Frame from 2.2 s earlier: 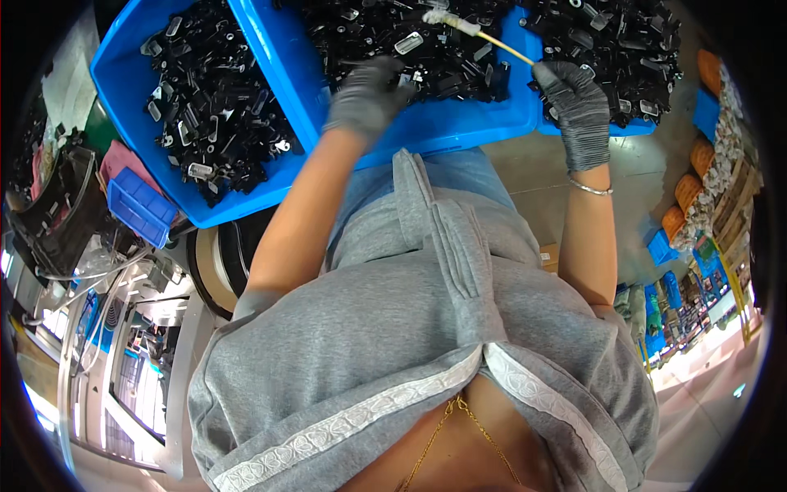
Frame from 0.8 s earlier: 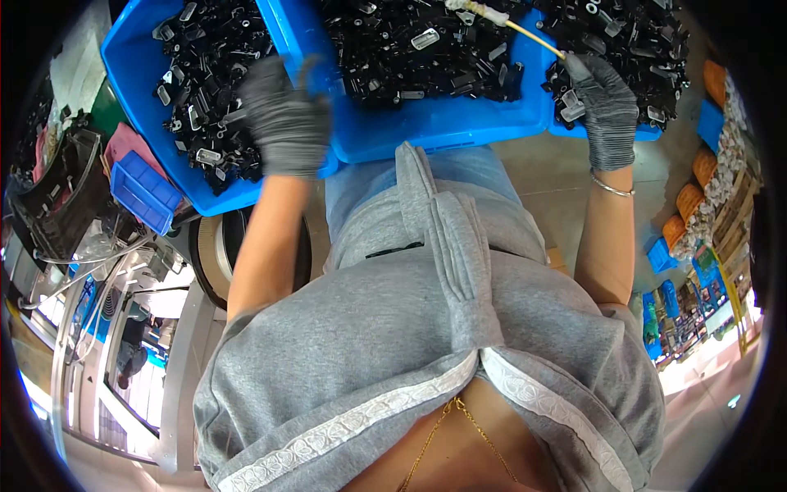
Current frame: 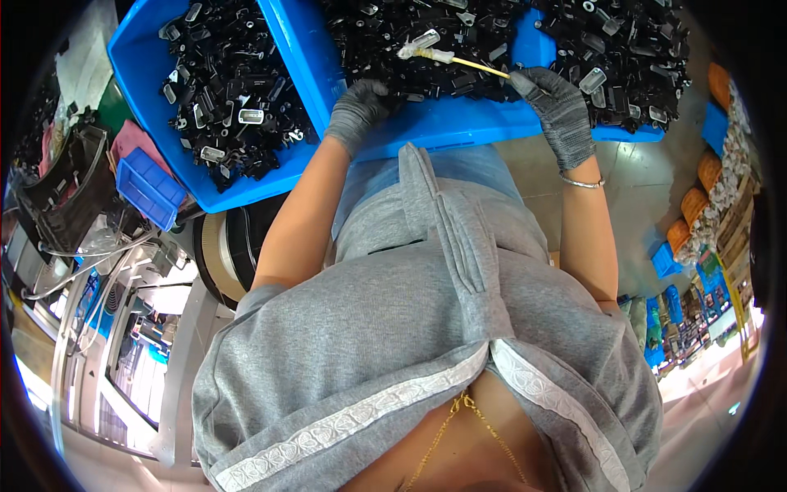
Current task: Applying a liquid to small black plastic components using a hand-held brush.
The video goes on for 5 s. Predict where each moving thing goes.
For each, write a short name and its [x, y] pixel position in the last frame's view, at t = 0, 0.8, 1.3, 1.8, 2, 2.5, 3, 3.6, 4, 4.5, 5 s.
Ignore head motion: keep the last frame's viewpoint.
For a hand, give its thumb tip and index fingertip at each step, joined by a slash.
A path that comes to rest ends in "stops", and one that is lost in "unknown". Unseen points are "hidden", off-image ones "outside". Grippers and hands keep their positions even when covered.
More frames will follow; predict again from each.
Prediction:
wooden swab brush with white tip: [462, 61] [466, 80] [457, 98] [479, 59] [552, 64] [525, 74] [484, 70] [488, 103] [439, 121] [569, 42] [546, 105]
handful of small black plastic parts: [391, 101] [403, 107] [396, 109] [295, 113] hidden hidden hidden hidden hidden hidden hidden
handful of small black plastic parts: hidden hidden hidden hidden hidden [420, 38] [394, 72] [421, 94] [405, 108] hidden hidden
left hand: [390, 103]/[392, 93] [402, 114]/[400, 102] [401, 124]/[401, 90] [293, 126]/[289, 97] [281, 88]/[269, 51] [419, 47]/[424, 19] [400, 92]/[401, 49] [428, 113]/[432, 80] [409, 125]/[398, 96] [240, 101]/[217, 81] [460, 97]/[455, 66]
right hand: [514, 80]/[515, 76] [510, 98]/[517, 91] [503, 105]/[509, 93] [534, 80]/[537, 75] [595, 89]/[594, 84] [558, 99]/[561, 96] [532, 84]/[536, 72] [529, 116]/[538, 102] [461, 133]/[474, 124] [599, 80]/[593, 71] [583, 130]/[587, 127]

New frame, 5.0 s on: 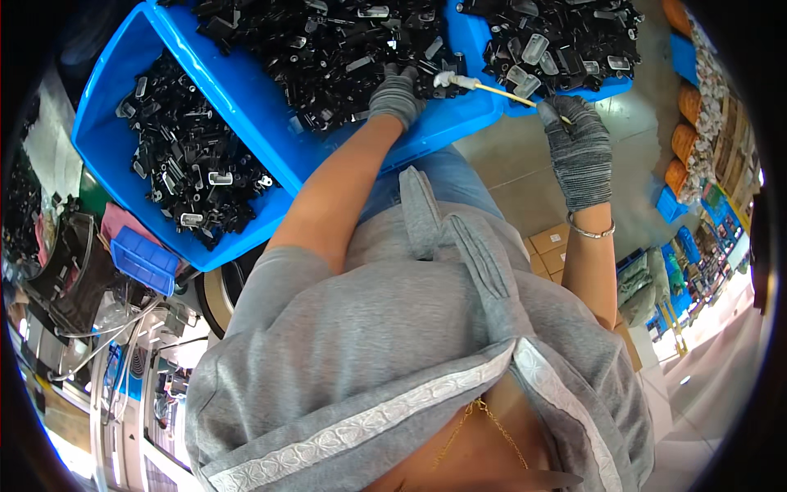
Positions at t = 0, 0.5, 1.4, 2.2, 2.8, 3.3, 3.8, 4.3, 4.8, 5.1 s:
wooden swab brush with white tip: [496, 91] [400, 126] [189, 198] [148, 261] [152, 256] [147, 254] [143, 252] [140, 241] stops
handful of small black plastic parts: hidden [358, 131] [197, 162] hidden hidden hidden hidden hidden hidden hidden
handful of small black plastic parts: hidden hidden hidden hidden hidden hidden hidden [220, 247] [195, 262] [191, 251]
left hand: [417, 102]/[405, 72] [374, 128]/[360, 111] [215, 166]/[193, 150] [239, 197]/[223, 174] [352, 121]/[352, 84] [296, 17]/outside [311, 77]/[307, 47] [233, 253]/[222, 249] [188, 272]/[184, 258] [183, 263]/[184, 251]
right hand: [541, 107]/[546, 101] [454, 113]/[462, 103] [193, 186]/[198, 166] [141, 250]/[139, 247] [156, 245]/[160, 235] [156, 235]/[156, 228] [152, 224]/[153, 216] [146, 231]/[146, 213] [148, 223]/[149, 205] [147, 229]/[145, 207]

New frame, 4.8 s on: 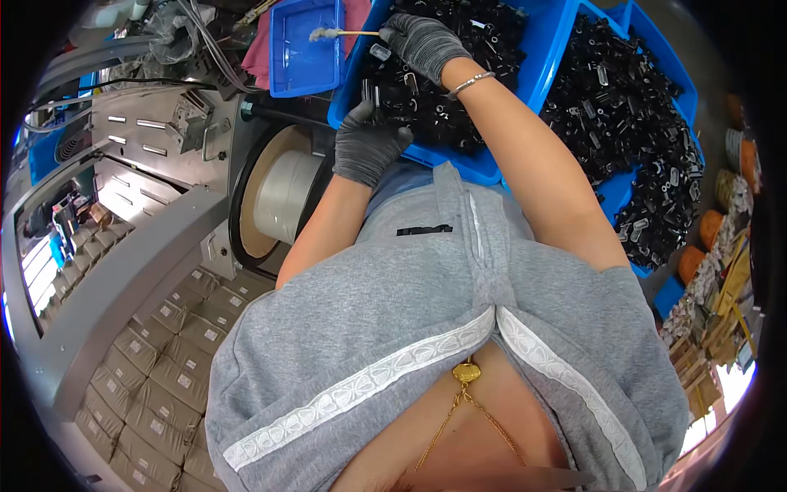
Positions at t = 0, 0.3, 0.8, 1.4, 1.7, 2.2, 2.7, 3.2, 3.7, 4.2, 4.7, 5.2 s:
wooden swab brush with white tip: [348, 33] [350, 30] [431, 38] [445, 120] [475, 110] [584, 137] [544, 139] [560, 129] [585, 158] [575, 135] [557, 155] [616, 178]
handful of small black plastic parts: [385, 108] [387, 98] [381, 87] [414, 101] [427, 80] hidden hidden hidden hidden hidden hidden hidden
handful of small black plastic parts: hidden hidden hidden hidden hidden [455, 78] [473, 92] [469, 86] hidden hidden hidden hidden
handful of small black plastic parts: hidden hidden hidden hidden hidden hidden hidden hidden hidden [504, 82] [516, 125] hidden
left hand: [365, 104]/[377, 92] [361, 93]/[378, 89] [360, 72]/[374, 71] [402, 82]/[414, 85] [411, 53]/[417, 57] [476, 114]/[467, 75] [462, 77]/[462, 77] [476, 86]/[470, 73] [504, 61]/[497, 44] [488, 59]/[511, 70] [507, 97]/[523, 118] [488, 79]/[486, 87]
right hand: [383, 34]/[392, 29] [384, 35]/[394, 25] [482, 68]/[478, 64] [470, 144]/[478, 139] [501, 142]/[505, 137] [602, 179]/[597, 173] [565, 168]/[563, 159] [582, 162]/[580, 156] [601, 191]/[598, 189] [598, 174]/[595, 169] [572, 176]/[571, 172] [622, 215]/[622, 210]

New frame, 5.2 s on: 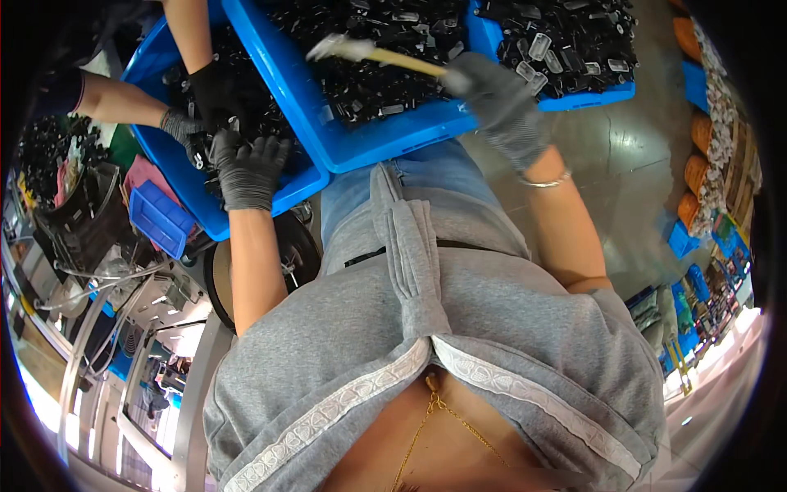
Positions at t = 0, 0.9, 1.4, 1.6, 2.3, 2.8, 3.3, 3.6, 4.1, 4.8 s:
wooden swab brush with white tip: [387, 57] [528, 65] [498, 60] [493, 63] [407, 108] [378, 126] [406, 68] [388, 61] [374, 107] [304, 120]
handful of small black plastic parts: hidden hidden [438, 96] [430, 92] [356, 91] [354, 99] [309, 115] [313, 136] [348, 145] [294, 139]
left hand: [227, 134]/[249, 123] [465, 89]/[453, 66] [451, 114]/[444, 93] [441, 98]/[436, 85] [398, 116]/[382, 103] [377, 108]/[368, 101] [345, 141]/[329, 127] [342, 162]/[342, 154] [348, 179]/[353, 154] [304, 161]/[296, 119]
right hand: [447, 80]/[450, 70] [566, 117]/[559, 119] [539, 104]/[535, 103] [537, 108]/[535, 104] [457, 105]/[461, 93] [406, 124]/[417, 115] [483, 88]/[488, 72] [485, 51]/[476, 30] [417, 67]/[408, 52] [320, 96]/[320, 89]

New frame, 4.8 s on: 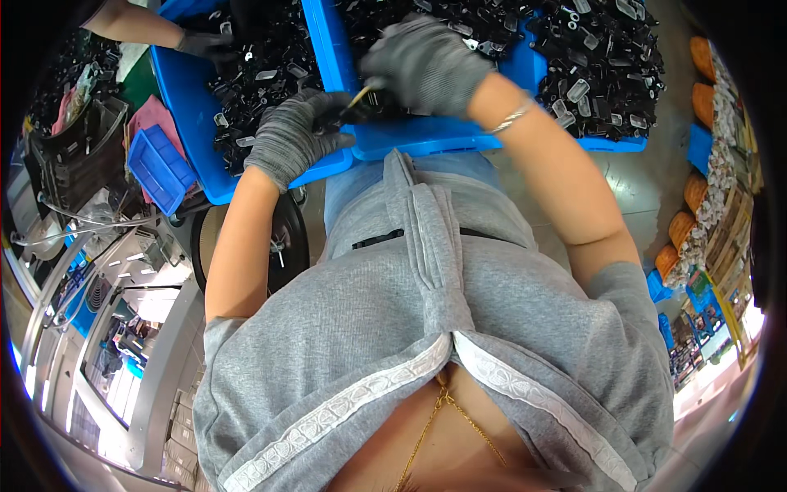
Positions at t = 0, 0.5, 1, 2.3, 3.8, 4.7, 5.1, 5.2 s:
wooden swab brush with white tip: [358, 98] [333, 82] [529, 66] [295, 115] [532, 100] [173, 176] [168, 162] [164, 156]
handful of small black plastic parts: [337, 114] [277, 119] hidden hidden hidden hidden hidden hidden
handful of small black plastic parts: hidden hidden hidden hidden hidden [201, 236] [200, 220] [200, 215]
left hand: [342, 138]/[344, 95] [284, 128]/[272, 108] [457, 84]/[463, 71] [255, 81]/[273, 82] [446, 72]/[446, 60] [195, 247]/[194, 220] [191, 226]/[194, 208] [190, 222]/[194, 205]
right hand: [382, 80]/[381, 72] [380, 69]/[381, 67] [578, 106]/[576, 105] [319, 123]/[333, 114] [561, 143]/[558, 145] [176, 159]/[175, 158] [175, 146]/[178, 135] [173, 141]/[182, 129]

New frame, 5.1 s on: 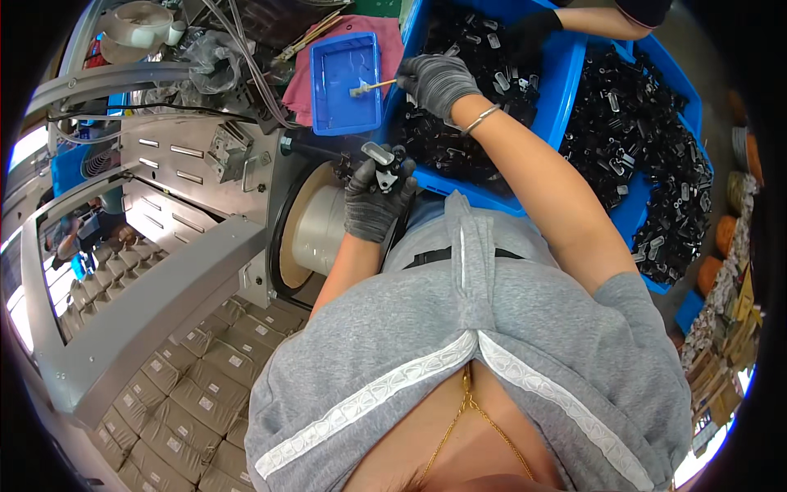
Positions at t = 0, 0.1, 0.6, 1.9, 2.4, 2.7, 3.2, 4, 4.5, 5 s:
wooden swab brush with white tip: [375, 86] [377, 78] [373, 93] [380, 92] [386, 107] [396, 141] [526, 129] [582, 183] [605, 201] hidden
handful of small black plastic parts: [381, 166] [380, 161] [366, 174] [389, 178] [350, 153] [360, 145] hidden hidden hidden hidden
left hand: [365, 164]/[381, 150] [363, 159]/[379, 148] [351, 167]/[372, 159] [368, 176]/[387, 168] [326, 152]/[342, 145] [333, 138]/[350, 132] [430, 64]/[445, 62] [417, 291]/[418, 284] [382, 327]/[384, 320] [387, 345]/[390, 340]
right hand: [403, 82]/[408, 76] [408, 76]/[415, 75] [401, 90]/[417, 94] [415, 101]/[424, 91] [428, 106]/[432, 100] [433, 136]/[437, 121] [563, 165]/[566, 160] [598, 215]/[591, 211] [612, 216]/[602, 217] [624, 167]/[618, 178]

